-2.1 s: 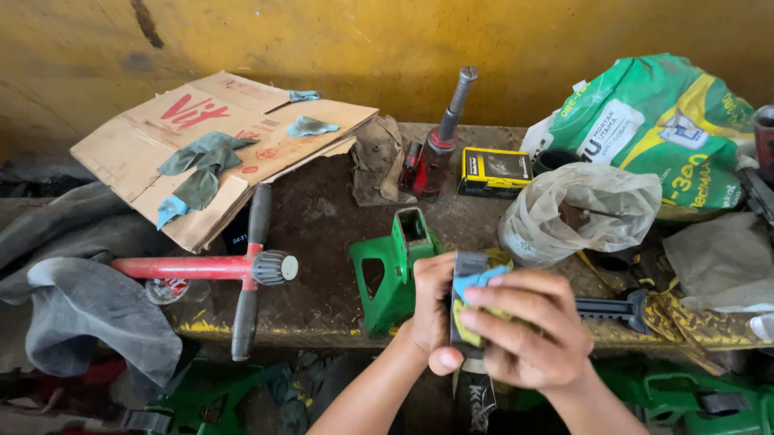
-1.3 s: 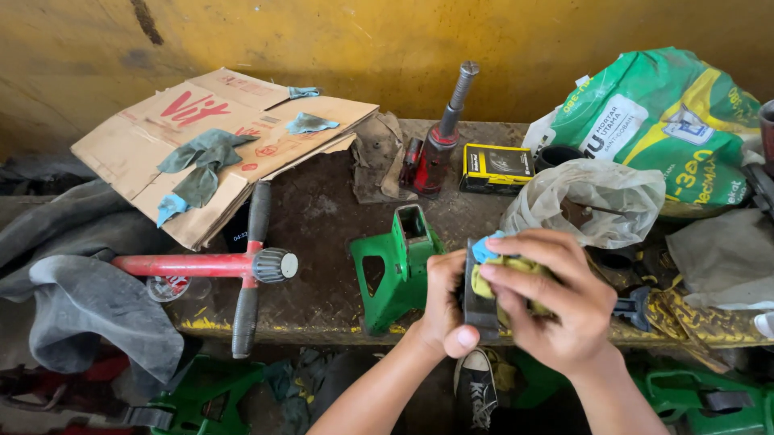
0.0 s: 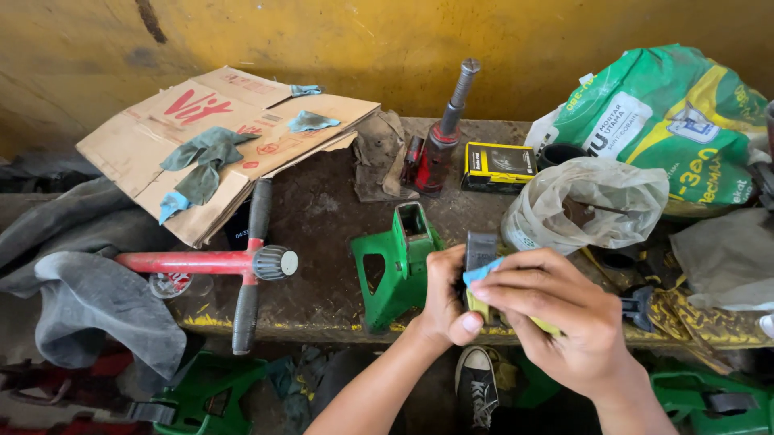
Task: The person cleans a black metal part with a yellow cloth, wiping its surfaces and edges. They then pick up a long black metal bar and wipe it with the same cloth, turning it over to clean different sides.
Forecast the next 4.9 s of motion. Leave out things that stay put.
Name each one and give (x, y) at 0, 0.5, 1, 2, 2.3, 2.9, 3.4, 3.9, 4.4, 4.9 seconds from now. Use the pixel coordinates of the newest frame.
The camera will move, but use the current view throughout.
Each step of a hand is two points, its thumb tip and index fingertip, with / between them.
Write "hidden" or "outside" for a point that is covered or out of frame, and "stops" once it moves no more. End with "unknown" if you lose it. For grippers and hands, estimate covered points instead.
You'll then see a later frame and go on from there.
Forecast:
black toothed metal jack stand bar: (480, 280) (482, 287) (503, 310) (473, 290) (487, 304) (466, 280) (457, 274) (475, 278) (471, 287) (468, 298)
yellow and blue cloth: (493, 294) (494, 314) (527, 270) (504, 256) (511, 258) (495, 255) (487, 263) (497, 253) (497, 276) (497, 286)
left hand: (478, 321)/(477, 251) (450, 301)/(475, 262) (478, 316)/(513, 292) (498, 290)/(473, 253) (523, 368)/(507, 250) (465, 327)/(487, 235) (445, 301)/(457, 195) (474, 323)/(473, 190) (487, 331)/(481, 234) (494, 339)/(465, 250)
right hand: (494, 301)/(487, 287) (485, 326)/(485, 313) (523, 262)/(518, 245) (506, 265)/(500, 243) (513, 267)/(509, 248) (486, 263)/(486, 231) (474, 263)/(471, 237) (497, 244)/(484, 226) (487, 262)/(475, 256) (479, 271)/(464, 260)

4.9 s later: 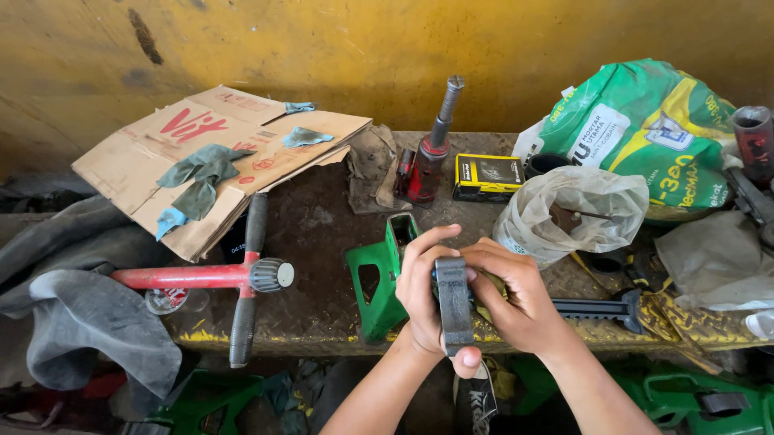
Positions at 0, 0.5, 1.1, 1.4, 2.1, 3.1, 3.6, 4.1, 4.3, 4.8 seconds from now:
black toothed metal jack stand bar: (458, 300) (451, 293) (442, 284) (442, 283) (435, 282) (443, 281) (456, 286) (455, 288) (450, 295) (424, 284)
yellow and blue cloth: (486, 289) (482, 290) (472, 283) (476, 278) (473, 287) (471, 277) (479, 281) (479, 292) (478, 292) (501, 294)
left hand: (483, 337)/(455, 255) (467, 297)/(446, 247) (426, 322)/(434, 238) (425, 318)/(429, 234) (405, 311)/(416, 229) (434, 313)/(432, 234) (435, 332)/(446, 244) (441, 323)/(441, 240) (443, 332)/(439, 249) (370, 290)/(359, 241)
right hand: (469, 274)/(454, 264) (470, 282)/(455, 268) (477, 281)/(451, 266) (473, 278)/(448, 259) (480, 291)/(454, 274) (477, 282)/(455, 266) (473, 279)/(462, 272) (464, 271)/(454, 281) (453, 268)/(455, 289) (472, 268)/(470, 271)

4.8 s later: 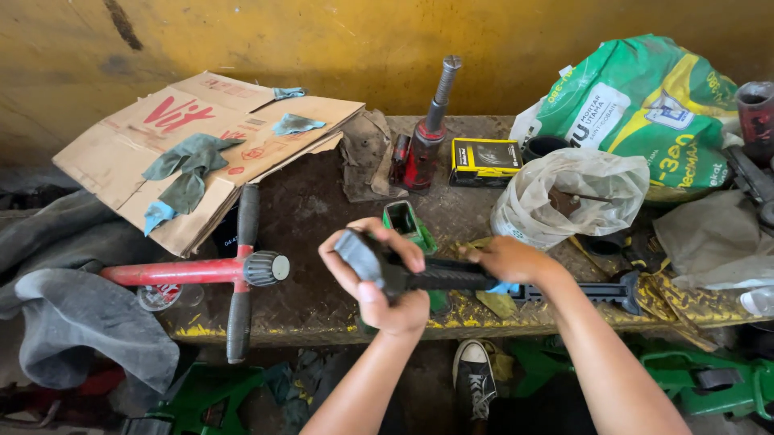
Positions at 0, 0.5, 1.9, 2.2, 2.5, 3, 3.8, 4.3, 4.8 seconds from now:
black toothed metal jack stand bar: (421, 273) (409, 265) (360, 243) (373, 248) (379, 249) (376, 244) (375, 242) (377, 245) (382, 245)
yellow and blue cloth: (498, 280) hidden (438, 262) (455, 274) (465, 285) (469, 246) (455, 272) (462, 269) (478, 284)
left hand: (365, 280)/(353, 230) (317, 231)/(368, 224) (269, 225)/(321, 227) (284, 214)/(331, 225) (300, 208)/(344, 215) (299, 208)/(334, 212) (300, 209)/(333, 216) (298, 210)/(331, 213) (306, 206)/(340, 211)
right hand: (469, 254)/(467, 257) (434, 317)/(441, 289) (472, 284)/(434, 259) (507, 296)/(445, 269) (489, 293)/(459, 272) (485, 258)/(482, 205) (465, 282)/(449, 256) (475, 278)/(449, 259) (477, 284)/(458, 270)

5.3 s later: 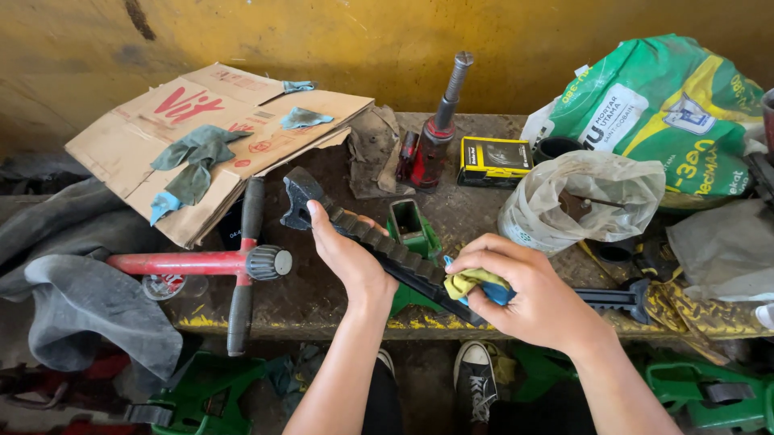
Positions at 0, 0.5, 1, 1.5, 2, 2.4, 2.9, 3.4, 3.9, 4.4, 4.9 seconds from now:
yellow and blue cloth: (474, 283) (477, 284) (490, 296) (467, 268) (462, 285) (461, 278) (473, 292) (472, 283) (462, 270) (456, 275) (456, 275)
right hand: (472, 295)/(453, 272) (486, 298)/(468, 274) (492, 304)/(475, 279) (471, 268)/(464, 244) (438, 284)/(450, 275) (435, 275)/(448, 264) (468, 300)/(445, 280) (465, 282)/(451, 268) (460, 276)/(463, 241) (455, 284)/(449, 258) (450, 273)/(440, 253)

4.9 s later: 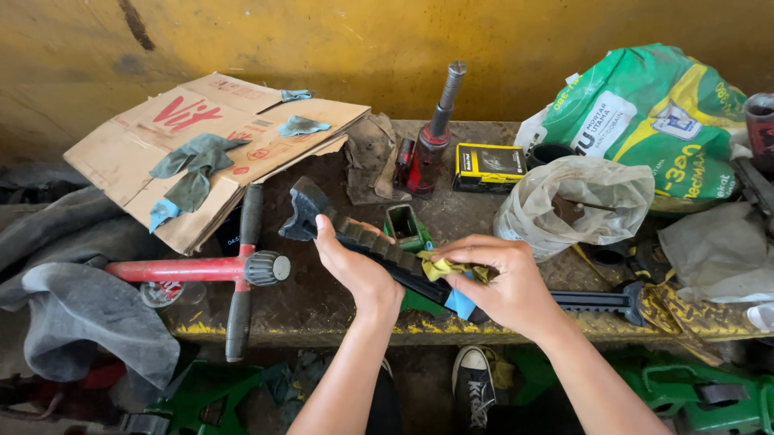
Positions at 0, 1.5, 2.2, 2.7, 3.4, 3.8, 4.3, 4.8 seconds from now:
yellow and blue cloth: (455, 279) (448, 275) (439, 277) (426, 282) (433, 271) (439, 264) (434, 269) (440, 266)
left hand: (316, 221)/(349, 224) (333, 223)/(353, 221) (339, 224)/(351, 213) (336, 222)/(353, 216) (354, 230)/(345, 223) (361, 232)/(349, 226) (363, 233)/(364, 214) (370, 236)/(363, 209)
right hand: (449, 277)/(439, 258) (449, 283)/(433, 252) (434, 282)/(431, 260) (425, 297)/(418, 280) (435, 277)/(431, 256) (442, 262)/(446, 247) (435, 270)/(438, 257) (446, 268)/(453, 252)

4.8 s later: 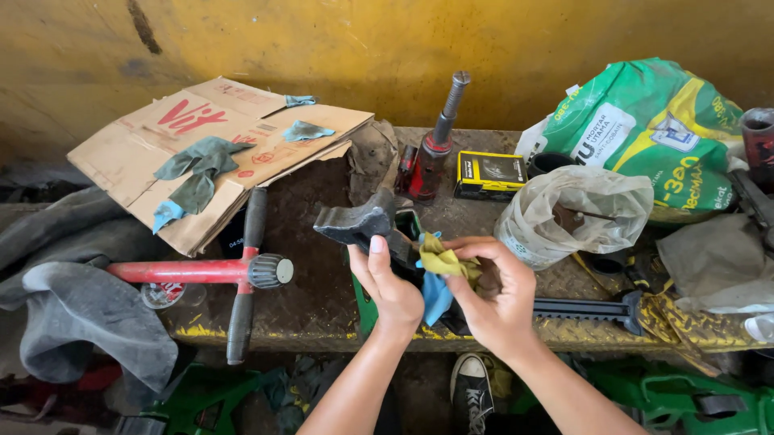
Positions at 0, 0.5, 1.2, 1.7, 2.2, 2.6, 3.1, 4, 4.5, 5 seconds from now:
black toothed metal jack stand bar: (397, 256) (400, 256) (402, 257) (417, 260) (427, 261) (424, 254) (469, 264) (513, 287) (523, 303) (491, 282)
yellow and blue cloth: (443, 269) (436, 278) (437, 273) (450, 284) (461, 278) (445, 297) (517, 270) (599, 253) (565, 263) (501, 274)
left hand: (373, 240)/(366, 212) (382, 252)/(389, 222) (386, 249)/(392, 220) (413, 268)/(401, 237) (424, 267)/(412, 242) (414, 250)/(424, 242) (462, 262)/(467, 246) (516, 284)/(506, 263) (530, 309)/(504, 286) (489, 275)/(478, 258)
right hand: (448, 272)/(456, 256) (440, 289)/(444, 274) (438, 285)/(444, 270) (441, 295)/(452, 283) (459, 276)/(460, 261) (441, 313)/(454, 300) (533, 274)/(518, 244) (624, 218)/(610, 207) (594, 229)/(572, 226) (513, 288)/(505, 267)

